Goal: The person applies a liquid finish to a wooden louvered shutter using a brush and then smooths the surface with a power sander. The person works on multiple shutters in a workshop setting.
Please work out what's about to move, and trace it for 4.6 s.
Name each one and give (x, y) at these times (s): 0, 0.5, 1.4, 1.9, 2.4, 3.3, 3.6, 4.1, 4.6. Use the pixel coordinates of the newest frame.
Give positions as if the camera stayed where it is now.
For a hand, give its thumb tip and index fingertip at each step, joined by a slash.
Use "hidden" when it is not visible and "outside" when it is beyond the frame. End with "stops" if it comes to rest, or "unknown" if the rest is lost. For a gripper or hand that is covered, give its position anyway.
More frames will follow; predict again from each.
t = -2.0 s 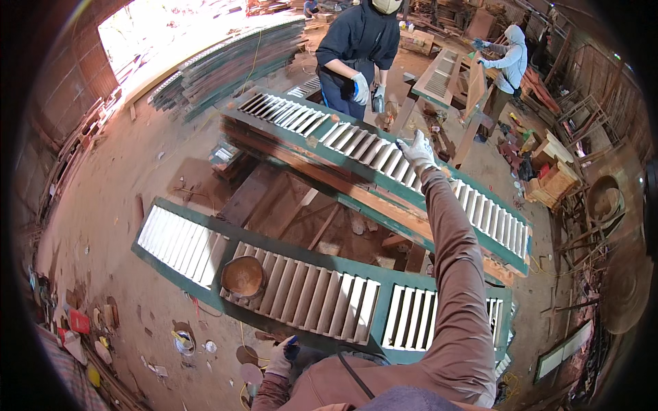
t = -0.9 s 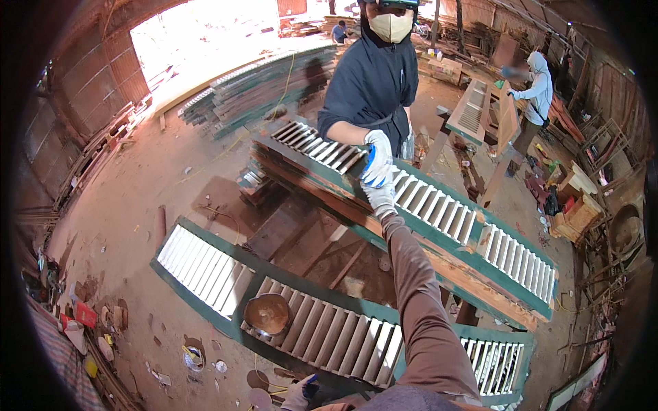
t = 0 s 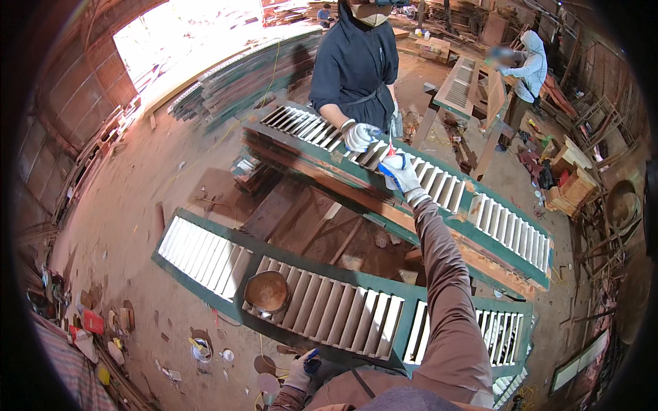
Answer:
white squeeze bottle with red nozzle: (392, 167) (387, 178) (362, 188) (376, 180) (389, 262) (384, 255) (382, 252) (389, 268) (371, 284)
right hand: (379, 166)/(391, 156) (373, 181)/(387, 171) (347, 188)/(363, 182) (366, 178)/(371, 171) (376, 264)/(385, 256) (371, 255)/(383, 244) (370, 254)/(382, 242) (376, 270)/(387, 260) (361, 287)/(372, 276)

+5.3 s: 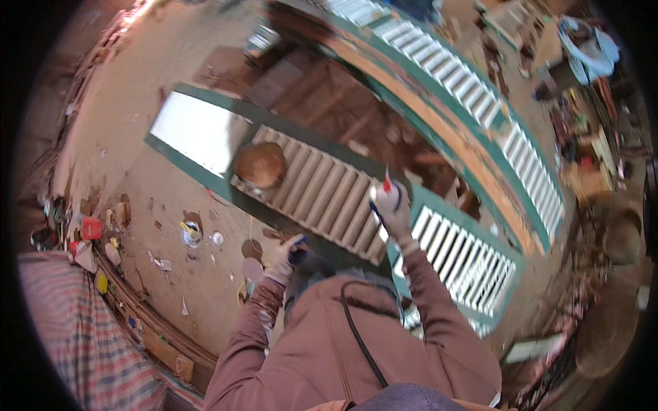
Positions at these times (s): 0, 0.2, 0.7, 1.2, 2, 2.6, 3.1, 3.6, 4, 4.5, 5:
white squeeze bottle with red nozzle: (387, 196) (380, 200) (359, 220) (343, 235) (329, 239) (322, 235) (332, 230) (335, 242) (331, 241) (337, 243) (334, 238)
left hand: (300, 245)/(302, 237) (302, 237)/(306, 233) (292, 229)/(297, 234) (279, 228)/(296, 229) (279, 229)/(295, 229) (281, 231)/(295, 228) stops
right hand: (372, 201)/(391, 182) (367, 207)/(384, 183) (352, 230)/(363, 202) (346, 246)/(340, 220) (336, 248)/(323, 226) (331, 238)/(317, 224) (337, 238)/(327, 217) (328, 250)/(334, 239) (326, 250)/(332, 231) (331, 253)/(340, 232) (336, 249)/(338, 226)

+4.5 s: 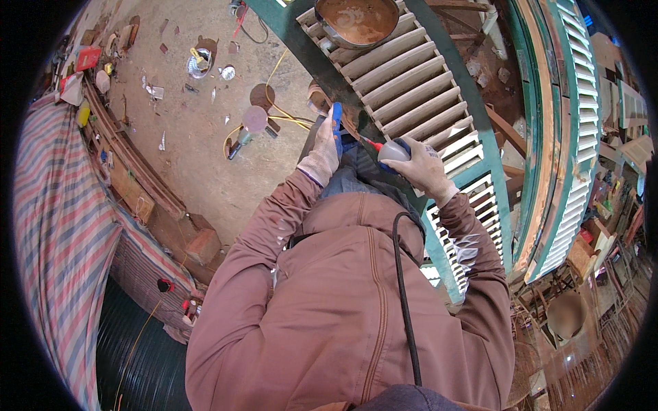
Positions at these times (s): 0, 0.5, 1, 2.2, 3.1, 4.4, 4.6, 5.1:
white squeeze bottle with red nozzle: (393, 153) (393, 147) (392, 144) (386, 135) (394, 148) (382, 131) (380, 126) (381, 132)
right hand: (383, 163)/(399, 141) (391, 161)/(405, 136) (388, 158)/(400, 129) (379, 147)/(395, 128) (386, 159)/(399, 140) (377, 142)/(392, 121) (374, 134)/(389, 116) (375, 142)/(390, 124)

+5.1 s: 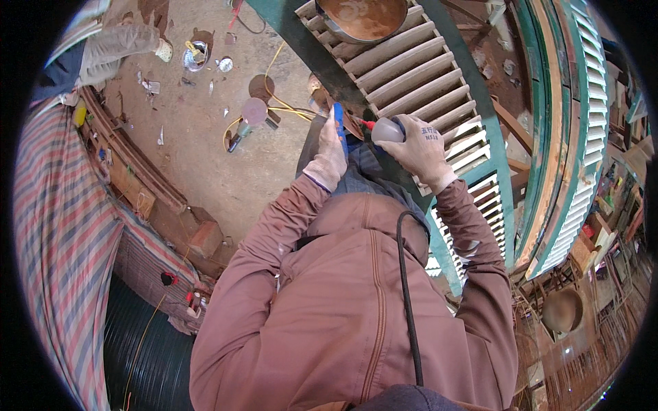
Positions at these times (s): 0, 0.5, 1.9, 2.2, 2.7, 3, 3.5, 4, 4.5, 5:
white squeeze bottle with red nozzle: (387, 132) (390, 134) (397, 146) (392, 132) (391, 139) (385, 129) (398, 152) (394, 145) (389, 137) (396, 150)
right hand: (381, 143)/(396, 123) (384, 146)/(399, 125) (390, 158)/(406, 135) (385, 145)/(400, 125) (384, 150)/(398, 127) (378, 141)/(394, 116) (392, 164)/(406, 141) unknown

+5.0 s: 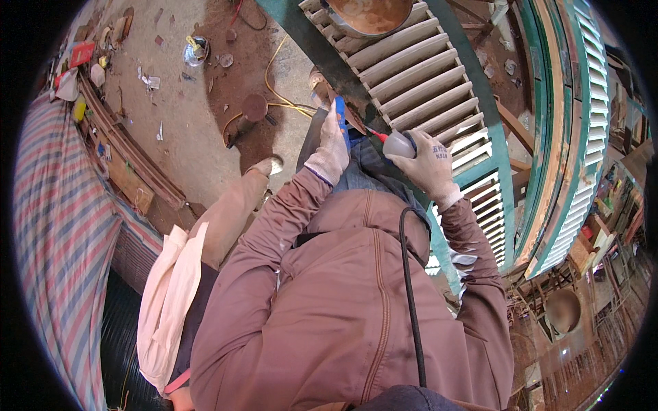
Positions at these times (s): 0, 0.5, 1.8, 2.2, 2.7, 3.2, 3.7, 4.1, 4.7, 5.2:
white squeeze bottle with red nozzle: (398, 146) (402, 153) (393, 142) (400, 153) (414, 150) stops
left hand: (332, 101)/(345, 99) (330, 101)/(343, 98) (332, 99)/(346, 97) (332, 98)/(343, 97) (334, 106)/(340, 100) (333, 121)/(334, 111) (347, 101)/(328, 98) (337, 105)/(325, 105) (340, 105)/(332, 100) (343, 108)/(333, 98)
right hand: (391, 156)/(406, 135) (395, 163)/(410, 142) (386, 154)/(401, 132) (393, 164)/(408, 143) (403, 161)/(421, 140) (409, 162)/(429, 143) (409, 163)/(427, 144) (406, 163)/(424, 145) (408, 159)/(424, 141) (407, 157)/(419, 142)

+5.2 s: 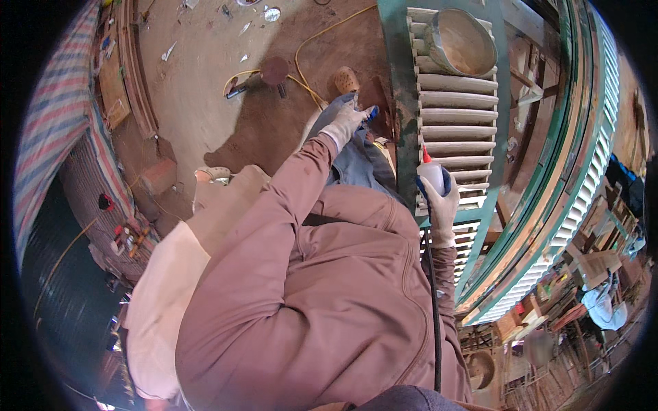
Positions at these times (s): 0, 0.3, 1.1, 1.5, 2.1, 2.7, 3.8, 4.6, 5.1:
white squeeze bottle with red nozzle: (431, 178) (428, 177) (416, 177) (411, 176) (414, 172) (417, 171) (415, 171) (417, 169) (416, 182)
left hand: (370, 110)/(364, 98) (375, 108)/(366, 99) (330, 115)/(329, 116) (342, 125)/(341, 125) (320, 131)/(322, 134) (310, 137)/(311, 140) (304, 133)/(305, 137) stops
right hand: (422, 179)/(434, 171) (416, 179)/(432, 169) (403, 177)/(432, 168) (398, 175)/(428, 168) (399, 170)/(429, 163) (403, 168)/(432, 164) (403, 168)/(430, 165) (404, 168)/(432, 163) (404, 181)/(431, 176)

